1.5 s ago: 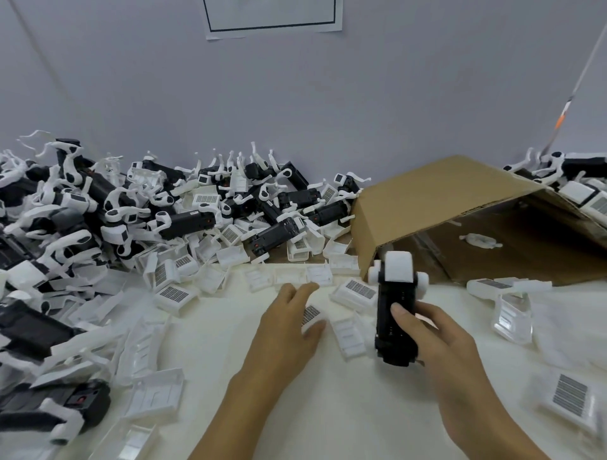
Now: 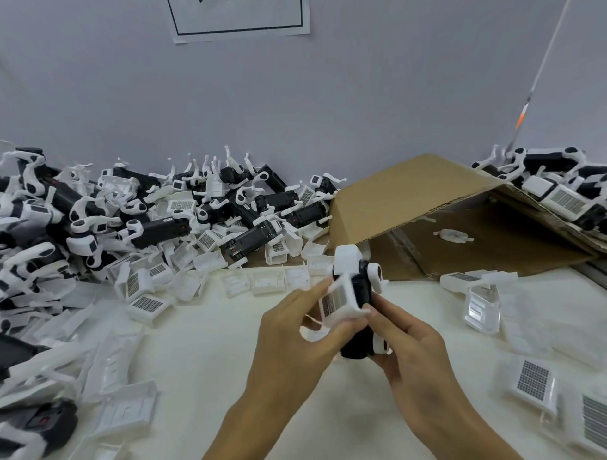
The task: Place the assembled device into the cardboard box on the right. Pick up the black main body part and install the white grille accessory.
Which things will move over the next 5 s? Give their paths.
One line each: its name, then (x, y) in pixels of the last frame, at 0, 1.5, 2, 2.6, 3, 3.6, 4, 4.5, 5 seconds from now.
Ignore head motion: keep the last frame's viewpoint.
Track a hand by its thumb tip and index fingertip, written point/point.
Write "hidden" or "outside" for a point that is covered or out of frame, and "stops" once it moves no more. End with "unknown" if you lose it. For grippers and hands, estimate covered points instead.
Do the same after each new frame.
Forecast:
black and white robot dog toy: (356, 304) (341, 307) (365, 318) (366, 326) (353, 316) (355, 314) (372, 317) (594, 114) hidden
white grille cover: (339, 302) (336, 323) (368, 328) (369, 329) (352, 316) (354, 317) (370, 309) (595, 107) hidden
left hand: (362, 316)/(340, 276) (381, 331)/(347, 299) (356, 312)/(371, 299) (367, 313)/(369, 309) (360, 311)/(364, 301) (351, 298)/(361, 300) (286, 277)/(313, 296) (244, 277)/(242, 277) (255, 261)/(230, 222)
right hand: (369, 313)/(357, 294) (371, 303)/(350, 289) (386, 303)/(357, 297) (386, 301)/(352, 314) (374, 299)/(342, 305) (364, 305)/(340, 302) (366, 307)/(378, 311) outside/(597, 125) (350, 323)/(350, 343)

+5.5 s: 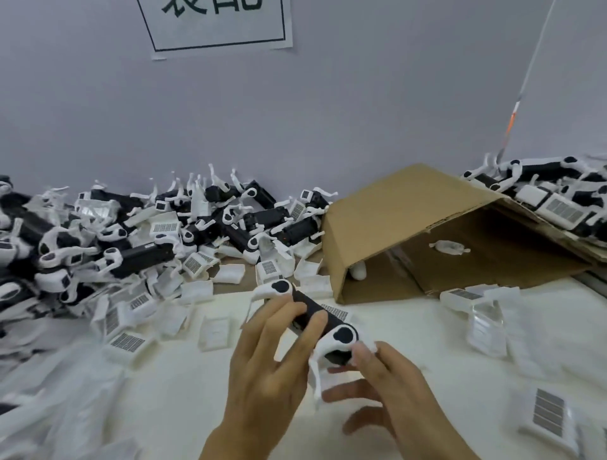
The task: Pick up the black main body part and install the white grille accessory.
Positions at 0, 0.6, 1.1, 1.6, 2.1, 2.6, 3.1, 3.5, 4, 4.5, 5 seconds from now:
black and white robot dog toy: (311, 321) (342, 340) (328, 365) (332, 355) (327, 351) (347, 332) (311, 337) (260, 330) (289, 341) (308, 339) (312, 346)
white grille cover: (326, 374) (326, 374) (326, 374) (326, 374) (326, 374) (326, 374) (331, 370) (335, 368) (365, 364) (373, 361) (370, 371)
left hand: (295, 325)/(315, 309) (293, 337)/(296, 363) (340, 388)/(353, 348) (357, 383)/(339, 336) (317, 343)/(326, 317) (291, 351)/(315, 362) (305, 336)/(304, 318) (247, 332)/(262, 309) (273, 334)/(310, 326) (291, 336)/(331, 328) (293, 338)/(337, 328)
right hand: (347, 349)/(332, 354) (345, 415)/(347, 338) (311, 428)/(306, 363) (345, 395)/(352, 319) (347, 368)/(311, 397) (369, 361)/(343, 344) (351, 358)/(336, 373) (314, 419)/(314, 384) (314, 418)/(350, 355) (313, 411)/(345, 378) (318, 413)/(319, 390)

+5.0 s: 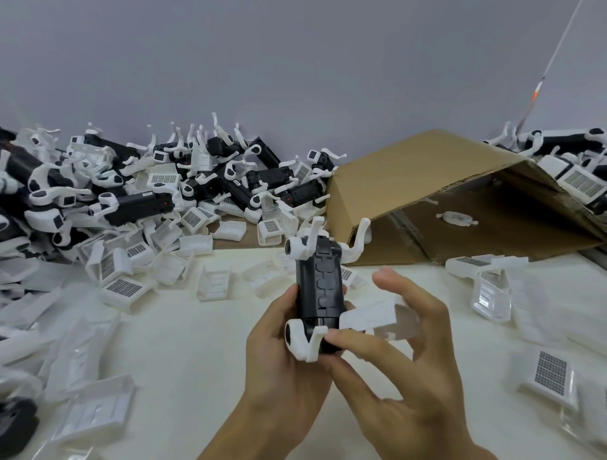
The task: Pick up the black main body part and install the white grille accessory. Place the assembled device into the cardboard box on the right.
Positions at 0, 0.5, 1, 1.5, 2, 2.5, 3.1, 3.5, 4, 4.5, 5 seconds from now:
black and white robot dog toy: (321, 292) (322, 289) (322, 288) (322, 289) (299, 286) (333, 307) (350, 310) (343, 310) (346, 314) (348, 309) (551, 140)
white grille cover: (379, 321) (382, 319) (384, 320) (384, 321) (414, 289) (373, 300) (361, 314) (345, 310) (347, 318) (351, 310) (543, 115)
left hand: (300, 285)/(345, 278) (300, 286)/(347, 277) (301, 284)/(349, 278) (303, 287)/(354, 284) (302, 282)/(309, 262) (338, 302)/(315, 246) (359, 318)/(337, 256) (329, 296)/(326, 256) (351, 307)/(333, 254) (341, 302)/(326, 249) (268, 276)/(289, 293)
right hand: (324, 356)/(326, 335) (320, 356)/(326, 325) (321, 361)/(328, 336) (328, 355)/(333, 346) (379, 299)/(390, 259) (343, 338)/(367, 260) (348, 320)/(361, 267) (373, 316)/(352, 293) (366, 319)/(358, 297) (341, 320)/(361, 290) (555, 122)/(553, 134)

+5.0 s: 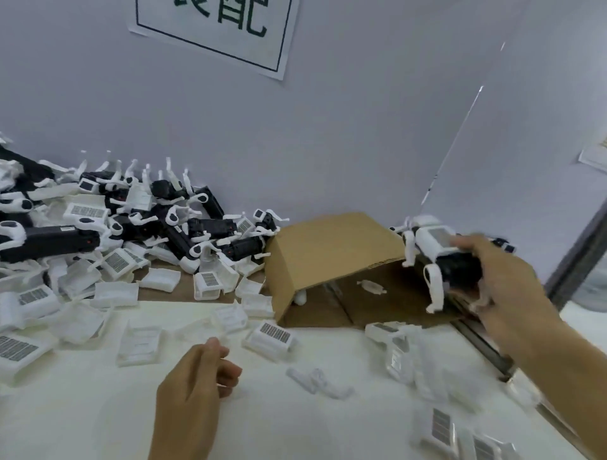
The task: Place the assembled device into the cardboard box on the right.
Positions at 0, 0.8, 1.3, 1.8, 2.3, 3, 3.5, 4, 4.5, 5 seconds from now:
black and white robot dog toy: (444, 256) hidden hidden hidden (425, 248) stops
white grille cover: (439, 239) hidden hidden hidden (423, 246) stops
black and white robot dog toy: (47, 243) (47, 243) (81, 258) (259, 390) (237, 369) (274, 367) (302, 355) (272, 380) (275, 352) (275, 350)
left hand: (212, 339)/(232, 359) (182, 331)/(207, 354) unknown
right hand: (445, 244)/(444, 251) (117, 265)/(112, 249) (122, 249)/(107, 249) (288, 369)/(287, 351) (235, 453)/(265, 354) (256, 424)/(291, 355) (300, 372)/(313, 326) (281, 401)/(293, 352) (276, 422)/(275, 369) (298, 393)/(258, 379)

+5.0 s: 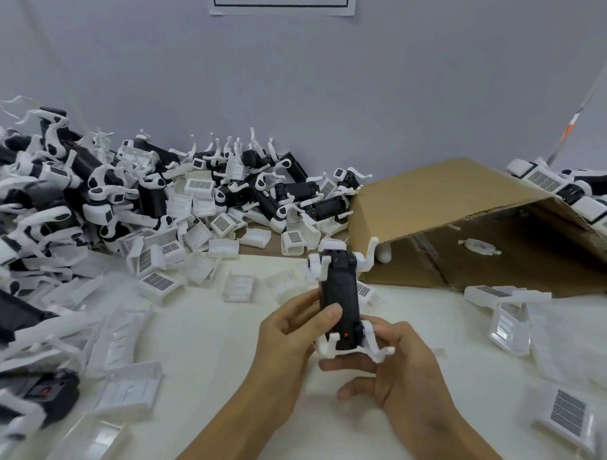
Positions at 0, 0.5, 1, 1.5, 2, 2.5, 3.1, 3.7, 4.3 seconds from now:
black and white robot dog toy: (340, 297) (347, 299) (345, 295) (348, 294) (331, 293) (360, 321) (372, 308) (354, 305) (350, 306)
white grille cover: (239, 287) (239, 287) (239, 287) (239, 287) (239, 287) (267, 288) (318, 289) (317, 309) (336, 307)
left hand: (341, 312)/(337, 292) (343, 308)/(341, 290) (345, 306)/(342, 288) (345, 308)/(343, 288) (329, 305)/(307, 292) (268, 295)/(265, 263) (332, 294)/(315, 251) (326, 316)/(329, 289) (320, 302)/(337, 285)
right hand: (362, 339)/(327, 322) (348, 326)/(346, 300) (351, 336)/(343, 303) (353, 340)/(343, 300) (357, 318)/(337, 331) (357, 323)/(339, 319) (373, 311)/(350, 305) (358, 319)/(347, 299) (353, 323)/(349, 298)

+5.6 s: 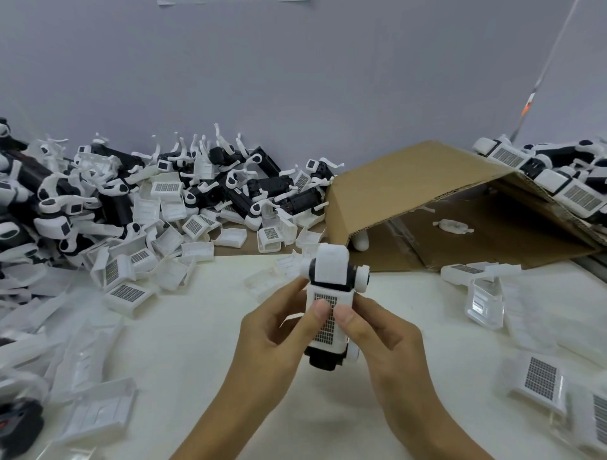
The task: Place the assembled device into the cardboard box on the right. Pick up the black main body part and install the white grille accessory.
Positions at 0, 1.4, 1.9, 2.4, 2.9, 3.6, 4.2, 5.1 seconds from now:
black and white robot dog toy: (330, 308) (341, 310) (480, 248) (505, 104) hidden hidden hidden hidden
white grille cover: (327, 319) (336, 304) (469, 225) (503, 92) hidden hidden hidden hidden
black and white robot dog toy: (319, 170) (319, 170) (319, 170) (319, 170) (319, 170) (319, 170) (307, 177) (293, 293)
left hand: (327, 304)/(329, 272) (253, 275)/(266, 280) (234, 290)/(232, 287) (260, 307)/(258, 305) (253, 296)/(255, 297) (256, 295)/(258, 294) (260, 289)/(252, 285) (272, 281)/(302, 307)
right hand: (338, 306)/(324, 285) (345, 309)/(362, 318) (493, 247)/(469, 261) (451, 152)/(447, 162) (313, 194)/(319, 182) (319, 191)/(331, 189) (301, 186)/(306, 173) (341, 290)/(313, 258)

